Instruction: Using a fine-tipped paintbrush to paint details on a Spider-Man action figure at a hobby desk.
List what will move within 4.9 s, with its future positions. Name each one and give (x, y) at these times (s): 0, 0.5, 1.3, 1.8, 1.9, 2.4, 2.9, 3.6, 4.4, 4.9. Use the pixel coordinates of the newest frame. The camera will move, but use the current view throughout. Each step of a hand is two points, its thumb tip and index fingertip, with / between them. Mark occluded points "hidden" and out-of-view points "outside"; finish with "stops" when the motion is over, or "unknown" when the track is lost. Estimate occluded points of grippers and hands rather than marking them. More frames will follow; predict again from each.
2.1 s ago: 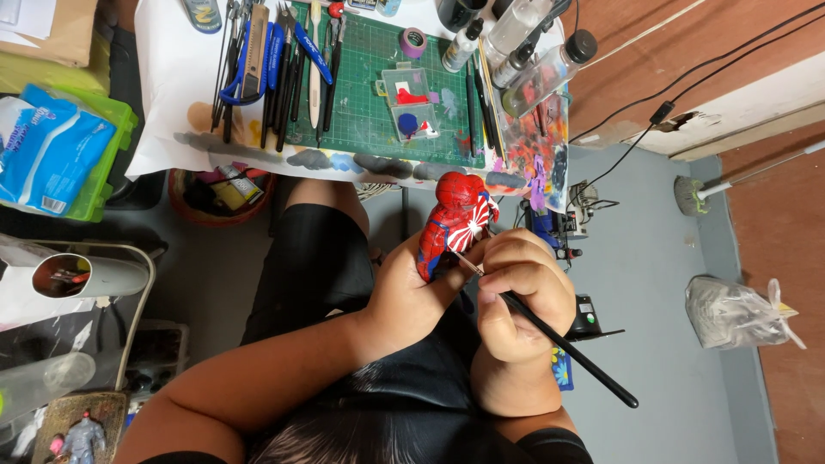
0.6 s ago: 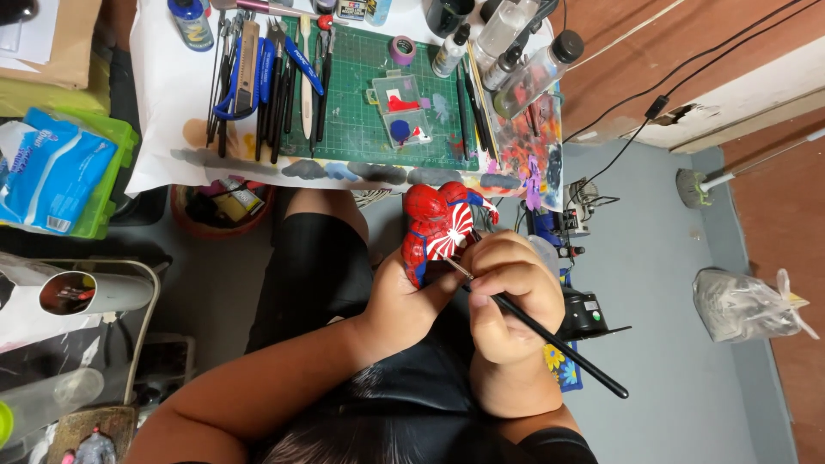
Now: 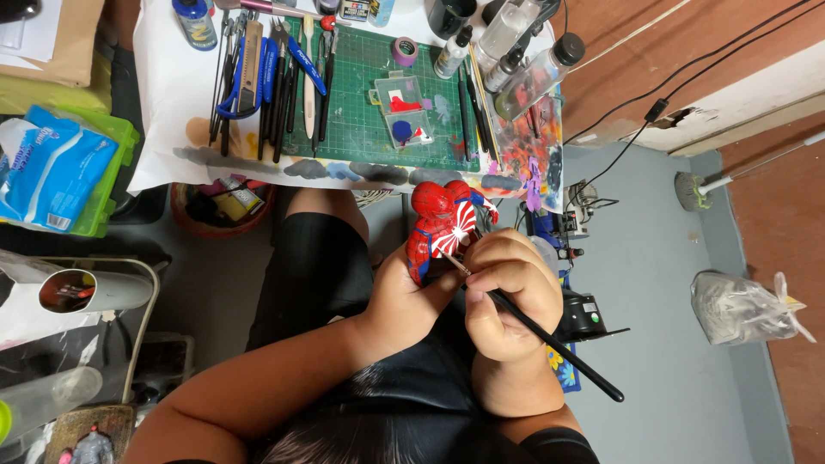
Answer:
Spider-Man action figure: (450, 233) (450, 233) (449, 234) (450, 234) (450, 234) (384, 238) (361, 230) (360, 218) (431, 197) (477, 204)
long black fine-tipped paintbrush: (534, 326) (535, 326) (536, 326) (534, 325) (536, 322) (578, 233) (488, 120) (466, 121) (558, 230) (568, 273)
left hand: (470, 266)/(468, 246) (472, 265)/(468, 246) (473, 264)/(470, 243) (470, 265)/(468, 246) (474, 266)/(468, 241) (401, 266)/(385, 241) (370, 257)/(377, 229) (369, 245)/(347, 250) (445, 220)/(428, 190) (509, 208)/(506, 174)
right hand: (469, 276)/(471, 286) (472, 275)/(473, 286) (471, 277)/(473, 285) (471, 275)/(473, 285) (474, 273)/(476, 284) (532, 205)/(536, 201) (461, 121)/(458, 127) (444, 125)/(446, 127) (521, 231)/(534, 219) (524, 267)/(535, 256)

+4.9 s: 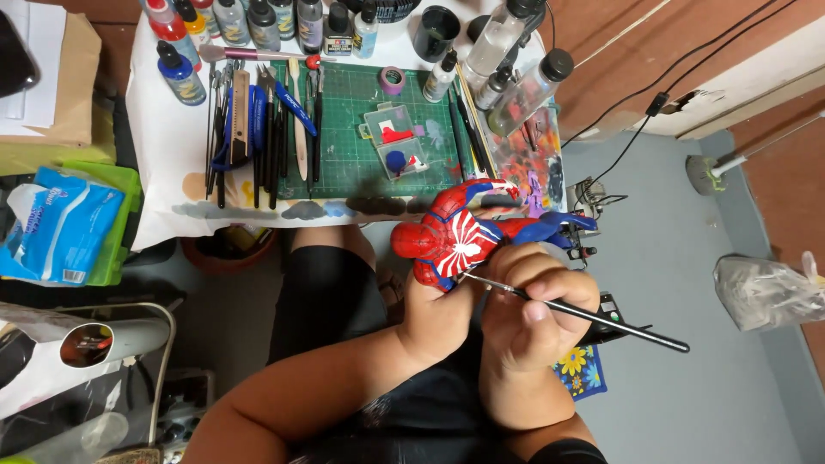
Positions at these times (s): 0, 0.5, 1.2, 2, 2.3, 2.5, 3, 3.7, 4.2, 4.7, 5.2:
long black fine-tipped paintbrush: (574, 311) (582, 330) (586, 333) (586, 332) (584, 328) (582, 328) (584, 329) (590, 322) stops
left hand: (507, 244)/(500, 211) (501, 279)/(489, 254) (505, 278)/(490, 255) (507, 276)/(490, 254) (508, 277)/(492, 253) (504, 278)/(488, 255) (500, 280)/(486, 256) (503, 278)/(491, 251) stops
right hand: (527, 306)/(538, 293) (517, 305)/(525, 301) (514, 306)/(520, 302) (512, 303)/(517, 300) (514, 302)/(518, 298) (510, 297)/(515, 296) (510, 297)/(516, 296) (520, 295)/(526, 294) stops

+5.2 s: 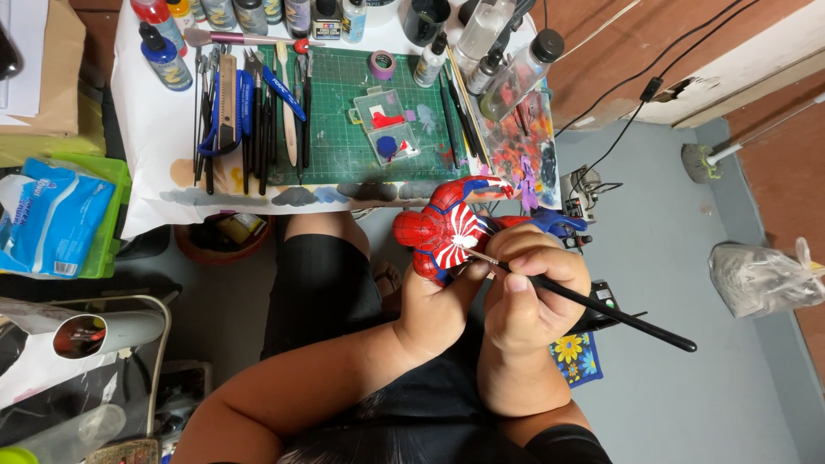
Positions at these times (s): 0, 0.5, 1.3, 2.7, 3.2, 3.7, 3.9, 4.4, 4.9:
right hand: (510, 271)/(516, 270) (507, 276)/(513, 275) (517, 272)/(522, 272) (529, 268)/(535, 264) (525, 270)/(530, 269) (524, 272)/(529, 272) stops

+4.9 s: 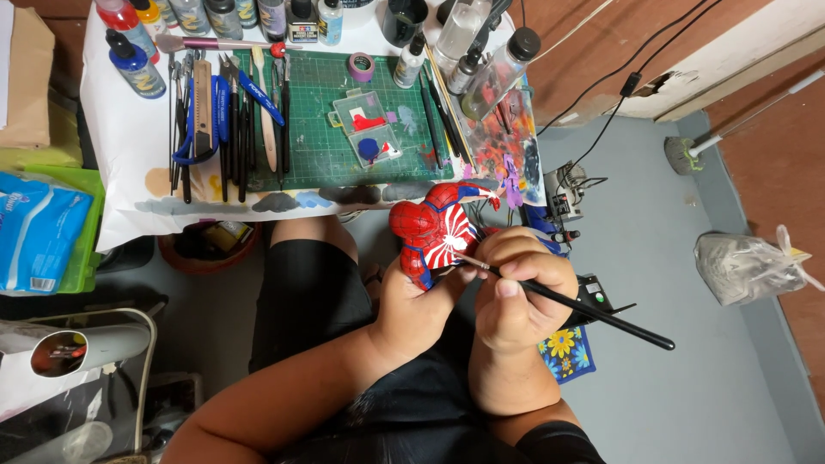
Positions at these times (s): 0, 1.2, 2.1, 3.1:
Spider-Man action figure: (445, 237) (342, 247) (373, 232) (418, 239)
long black fine-tipped paintbrush: (565, 300) (440, 125) (502, 206) (525, 300)
left hand: (473, 268)/(465, 240) (353, 267)/(352, 244) (388, 253)/(379, 238) (440, 272)/(436, 249)
right hand: (502, 277)/(508, 276) (419, 140)/(413, 136) (467, 209)/(476, 211) (465, 279)/(471, 279)

